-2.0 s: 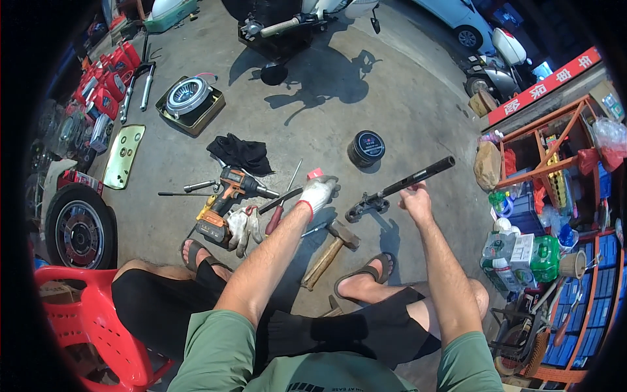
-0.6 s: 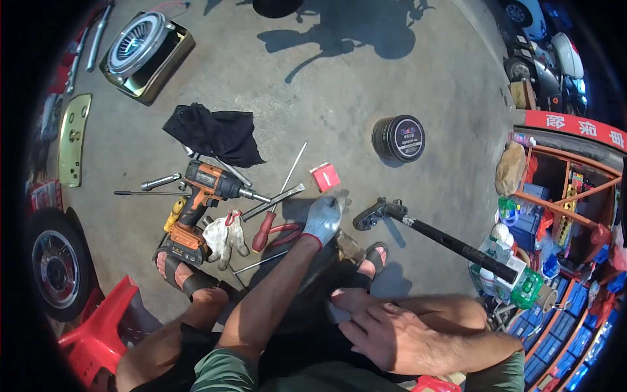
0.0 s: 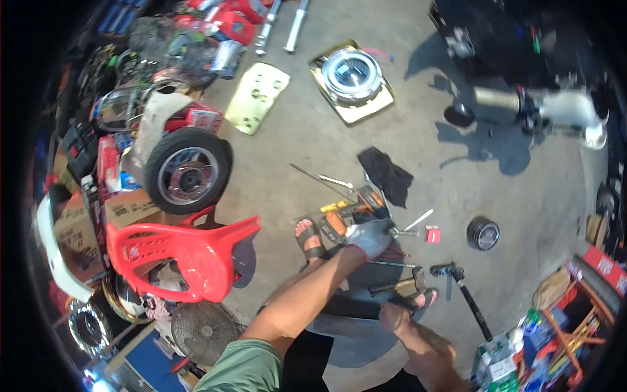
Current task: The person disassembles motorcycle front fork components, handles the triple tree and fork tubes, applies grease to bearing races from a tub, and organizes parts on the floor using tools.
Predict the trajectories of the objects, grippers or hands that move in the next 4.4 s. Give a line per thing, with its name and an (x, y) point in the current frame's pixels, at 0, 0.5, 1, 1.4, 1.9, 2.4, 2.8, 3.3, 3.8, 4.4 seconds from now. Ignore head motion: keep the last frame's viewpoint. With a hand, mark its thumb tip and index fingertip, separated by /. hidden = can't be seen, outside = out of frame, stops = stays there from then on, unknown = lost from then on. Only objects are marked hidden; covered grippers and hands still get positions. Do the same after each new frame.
left hand: (388, 235)/(390, 232) (238, 327)/(244, 331) (181, 226)/(188, 225) (124, 138)/(136, 144) (157, 23)/(157, 34) unknown
right hand: (383, 313)/(384, 311) (406, 344)/(403, 342) (405, 291)/(402, 289) (360, 71)/(356, 80) outside outside outside unknown

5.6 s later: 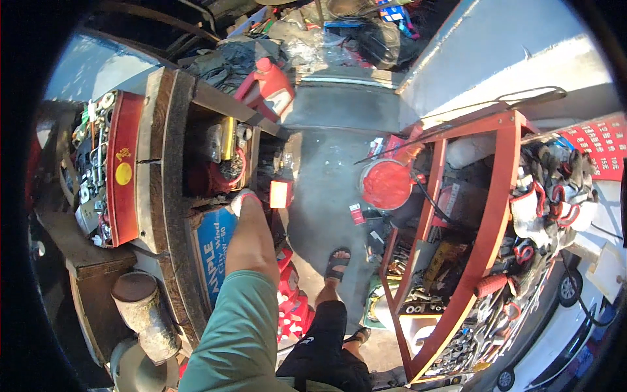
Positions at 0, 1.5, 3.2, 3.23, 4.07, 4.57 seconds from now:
left hand: (259, 218)/(257, 215) (264, 218)/(262, 217) (275, 207)/(271, 211) (269, 207)/(266, 213) (273, 209)/(272, 215) (223, 175)/(232, 176)
right hand: outside (382, 388)/(381, 388) (384, 388)/(383, 388) (384, 388)/(382, 388) outside outside

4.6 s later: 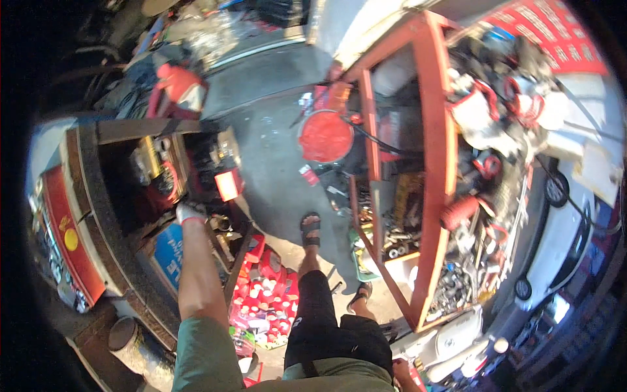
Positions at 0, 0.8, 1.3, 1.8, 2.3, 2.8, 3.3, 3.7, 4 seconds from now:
small flat steel chisel: hidden (357, 304) (404, 333) (413, 311) (424, 310) (412, 322) (404, 373) outside outside
dark notched metal ring: hidden hidden hidden (426, 275) (411, 260) (419, 305) (425, 350) (427, 381) hidden
left hand: (177, 198)/(184, 196) (349, 311)/(346, 313) (406, 334)/(400, 329) (412, 287)/(409, 282) (404, 260)/(405, 252) (418, 297)/(414, 288) (438, 324)/(439, 320) (423, 385)/(421, 380) outside
right hand: (393, 363)/(391, 361) (388, 341)/(385, 339) (407, 329)/(405, 331) (413, 311)/(412, 309) (423, 312)/(422, 311) (412, 324)/(407, 324) (405, 374)/(401, 371) outside outside

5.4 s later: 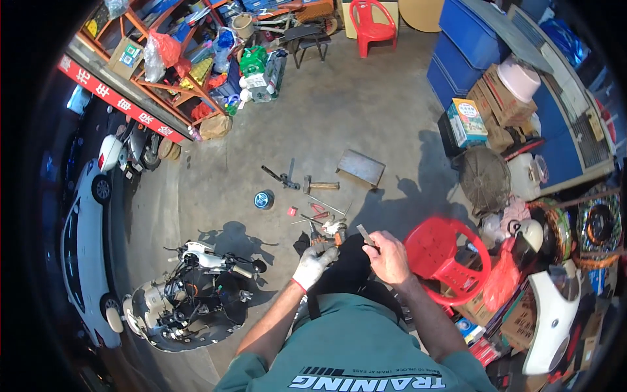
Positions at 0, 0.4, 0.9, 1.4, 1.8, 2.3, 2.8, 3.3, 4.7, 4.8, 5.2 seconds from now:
black triple tree with steering stem: (278, 177) (278, 177) (278, 177) (278, 177) (278, 177) (278, 177) (278, 177) (277, 180) (282, 167) (284, 166) (292, 170)
small flat steel chisel: (365, 235) (379, 167) (365, 88) (293, 95) (281, 116) (264, 143) (256, 152) (262, 147) (271, 132) (272, 133) (291, 153)
dark notched metal ring: hidden hidden hidden (284, 154) (275, 158) (277, 201) (284, 198) stops
left hand: (335, 251)/(336, 251) (347, 180)/(348, 180) (277, 139)/(295, 136) (280, 157)/(284, 157) (273, 168)/(275, 161) (278, 199)/(275, 201) (295, 194)/(289, 200) (281, 179)/(283, 174) (283, 162)/(285, 160) (289, 158)/(292, 158) (302, 167)/(307, 163)
right hand: (368, 247)/(371, 240) (378, 173)/(379, 173) (365, 93)/(365, 96) (295, 96)/(298, 97) (282, 117)/(284, 118) (265, 143)/(267, 144) (260, 152)/(260, 154) (265, 148)/(265, 149) (273, 131)/(272, 132) (274, 133)/(273, 134) (295, 152)/(286, 154)

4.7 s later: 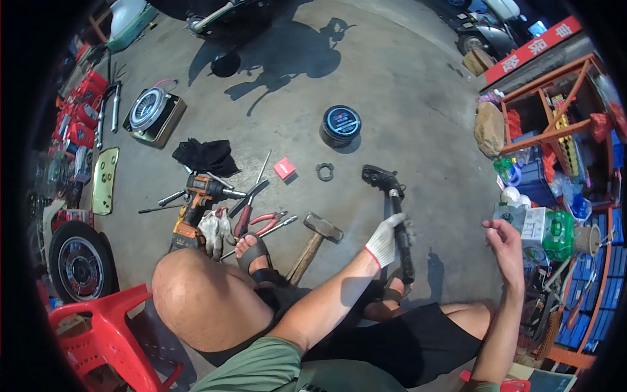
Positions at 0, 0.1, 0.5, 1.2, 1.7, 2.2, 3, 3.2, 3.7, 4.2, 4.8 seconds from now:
black triple tree with steering stem: (396, 205) (394, 211) (375, 220) stops
small flat steel chisel: (489, 225) (484, 226) (412, 238) (380, 236) (379, 235) (380, 234) (380, 231) (382, 232) (382, 232) (386, 227) (384, 218)
left hand: (405, 212)/(405, 219) (403, 228)/(401, 236) (369, 240)/(372, 255) (369, 240)/(369, 253) (363, 238)/(366, 257) (366, 238)/(371, 261) (363, 236)/(369, 254) stops
right hand: (490, 229)/(486, 227) (484, 230)/(480, 224) (411, 249)/(415, 227) (379, 242)/(384, 231) (380, 237)/(381, 228) (383, 239)/(384, 230) (385, 236)/(385, 226) (386, 237)/(386, 227) (384, 237)/(385, 226) (388, 231)/(388, 224) (384, 225)/(385, 221)

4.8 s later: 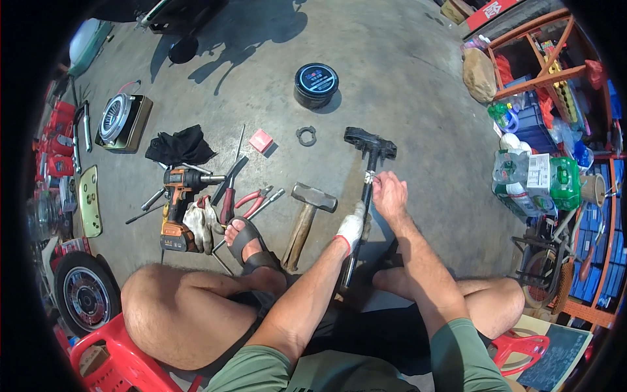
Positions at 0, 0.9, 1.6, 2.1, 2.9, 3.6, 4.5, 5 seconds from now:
small flat steel chisel: (376, 177) (388, 181) (376, 175) (378, 173) (379, 174) (385, 170) (382, 172) (390, 177)

